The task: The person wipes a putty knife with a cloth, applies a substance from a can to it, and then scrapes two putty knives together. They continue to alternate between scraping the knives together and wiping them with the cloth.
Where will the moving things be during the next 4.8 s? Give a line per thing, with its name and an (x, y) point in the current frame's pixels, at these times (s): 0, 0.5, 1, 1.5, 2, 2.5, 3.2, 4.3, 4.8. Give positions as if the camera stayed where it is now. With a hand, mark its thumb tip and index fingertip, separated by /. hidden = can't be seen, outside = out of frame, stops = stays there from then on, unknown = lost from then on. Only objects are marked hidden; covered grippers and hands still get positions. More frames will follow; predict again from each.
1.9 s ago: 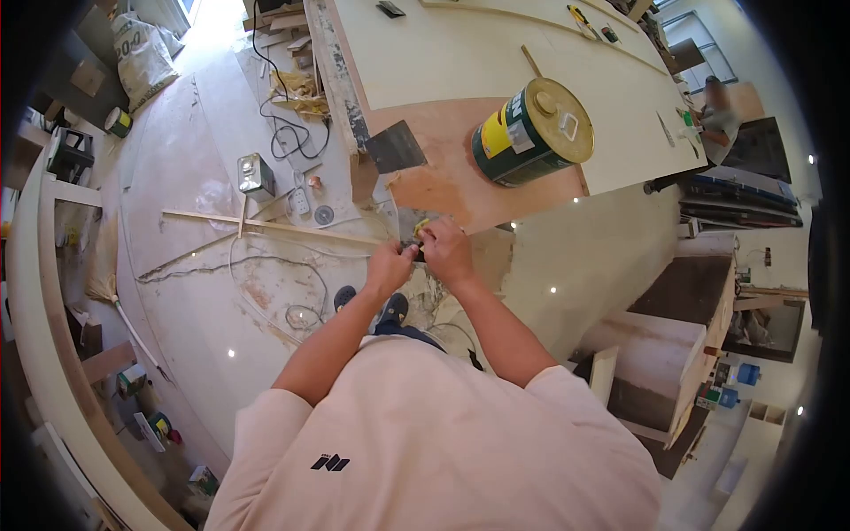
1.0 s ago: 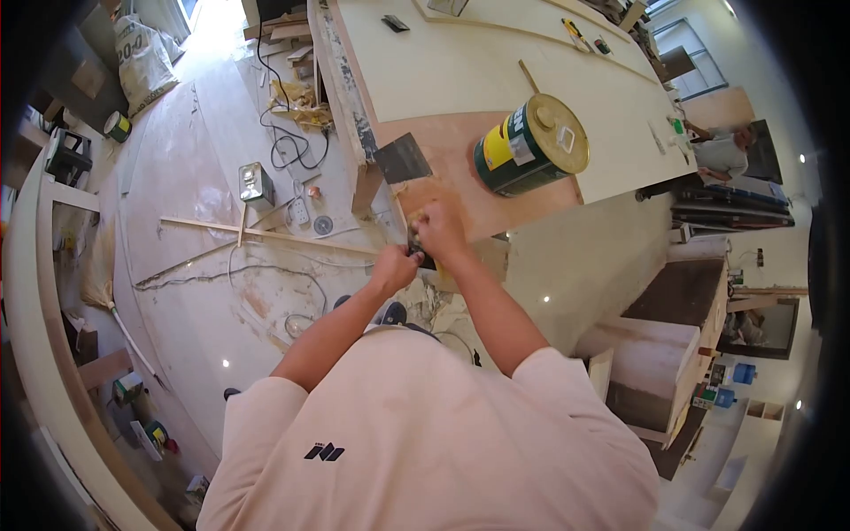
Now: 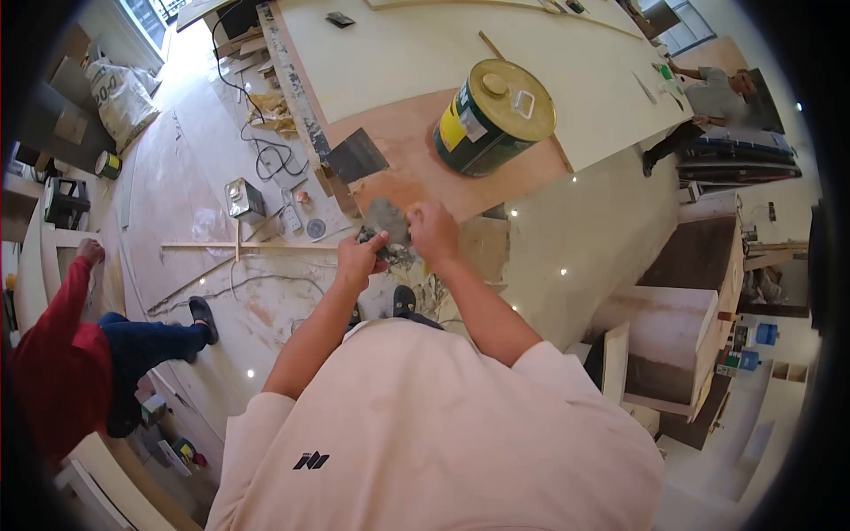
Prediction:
stained metal putty knife: (385, 227) (390, 231) (387, 231) (391, 231) (386, 229) (328, 189) hidden (293, 193) (378, 222)
yellow cloth: (413, 216) (458, 241) (434, 248) (412, 235) (409, 195) (455, 232) (473, 257) (406, 225) (413, 212)
left hand: (385, 232)/(380, 234) (385, 234)/(379, 239) (373, 229)/(380, 240) (381, 234)/(379, 251) (376, 237)/(372, 254) (322, 202)/(320, 190) (398, 196)/(403, 196) (278, 199)/(284, 193) (359, 224)/(361, 228)
right hand: (411, 215)/(415, 214) (444, 224)/(449, 225) (428, 227)/(432, 227) (414, 234)/(417, 237) (403, 196)/(407, 197) (458, 207)/(465, 201) (495, 236)/(498, 232) (368, 209)/(367, 202) (415, 203)/(416, 194)

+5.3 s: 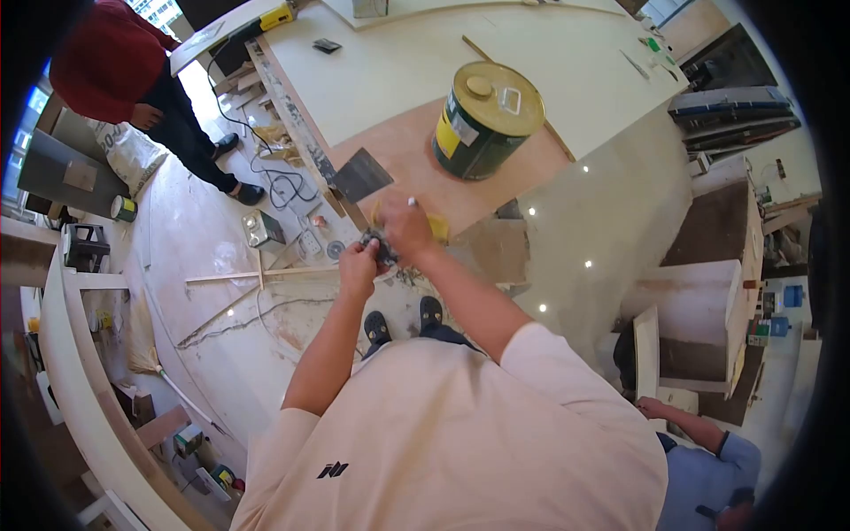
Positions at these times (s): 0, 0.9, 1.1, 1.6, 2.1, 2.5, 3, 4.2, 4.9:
stained metal putty knife: (384, 248) (401, 232) (401, 232) (396, 236) (392, 239) (412, 233) (423, 240) (431, 230) (432, 231)
yellow cloth: (428, 227) (401, 159) (403, 137) (419, 149) stops
dark gray sandpaper sheet: (360, 175) (359, 177) (356, 181) (345, 200) (333, 266) (344, 264) (402, 245) (421, 255) (422, 256)
left hand: (377, 241)/(377, 251) (348, 188)/(341, 191) (338, 188)/(336, 187) (353, 197)/(359, 197) (325, 263)/(330, 255) (339, 257)/(341, 250) (398, 259)/(396, 242) (412, 269)/(414, 247) (412, 261)/(415, 241)
right hand: (387, 222)/(386, 224) (410, 165)/(402, 151) (400, 147)/(399, 125) (366, 237)/(365, 227) (411, 259)/(387, 215) (412, 251)/(428, 204) (441, 233)/(462, 235) (429, 242)/(426, 261) (434, 237)/(432, 254)

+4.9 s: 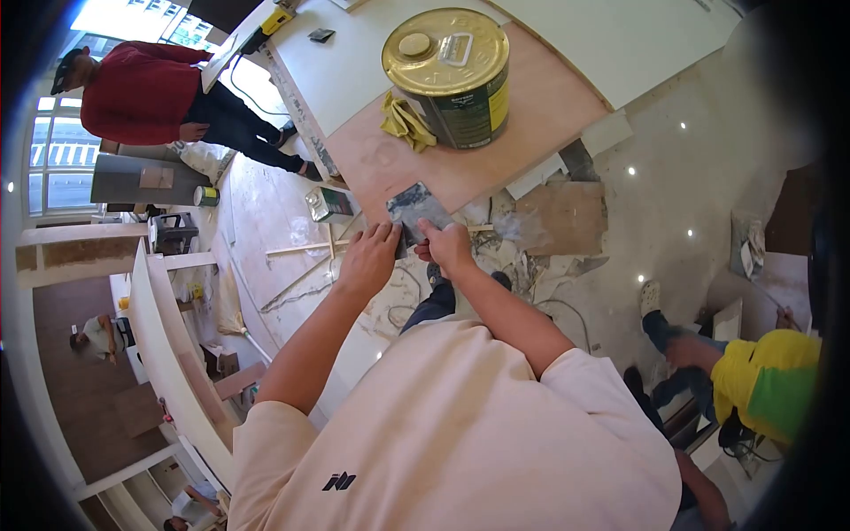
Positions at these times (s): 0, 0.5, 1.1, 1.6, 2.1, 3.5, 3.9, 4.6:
dark gray sandpaper sheet: (400, 242) (393, 221) (398, 236) (393, 233) (391, 232) (394, 231) (400, 229) (399, 220)
left hand: (388, 248)/(394, 226) (382, 226)/(386, 198) (391, 246)/(391, 223) (384, 244)/(383, 231) (381, 236)/(381, 221) (385, 242)/(386, 223) (390, 233)/(393, 215) (393, 226)/(393, 205)
right hand: (420, 219)/(422, 237) (421, 219)/(422, 235) (403, 239)/(409, 252) stops

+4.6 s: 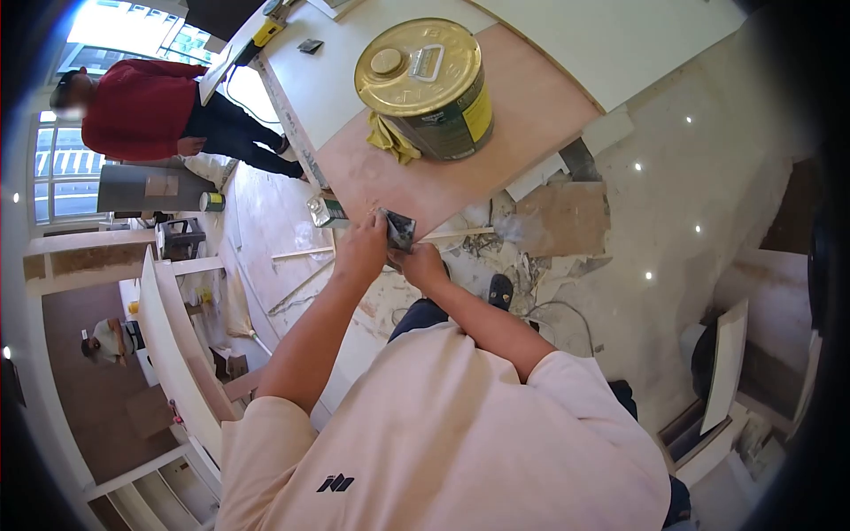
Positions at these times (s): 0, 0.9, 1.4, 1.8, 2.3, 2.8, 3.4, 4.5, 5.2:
stained metal putty knife: (398, 231) (401, 232) (424, 240) (400, 230) (399, 229) (398, 224) (398, 224) (444, 231) (381, 247)
dark gray sandpaper sheet: (385, 235) (392, 232) (304, 244) (393, 257) (391, 251) (401, 252) (404, 256) (406, 215) (318, 258)
left hand: (379, 241)/(379, 220) (387, 236)/(382, 218) (308, 235)/(302, 238) (385, 259)/(389, 235) (381, 255)/(388, 228) (391, 255)/(401, 231) (395, 262)/(406, 241) (404, 220)/(414, 196) (308, 271)/(318, 246)
right hand: (390, 254)/(401, 266) (392, 254)/(402, 266) (430, 253)/(439, 265) (403, 247)/(408, 261) (405, 243)/(413, 255) (414, 238)/(424, 247) (414, 242)/(423, 247) (464, 242)/(474, 243) (383, 277)/(396, 259)

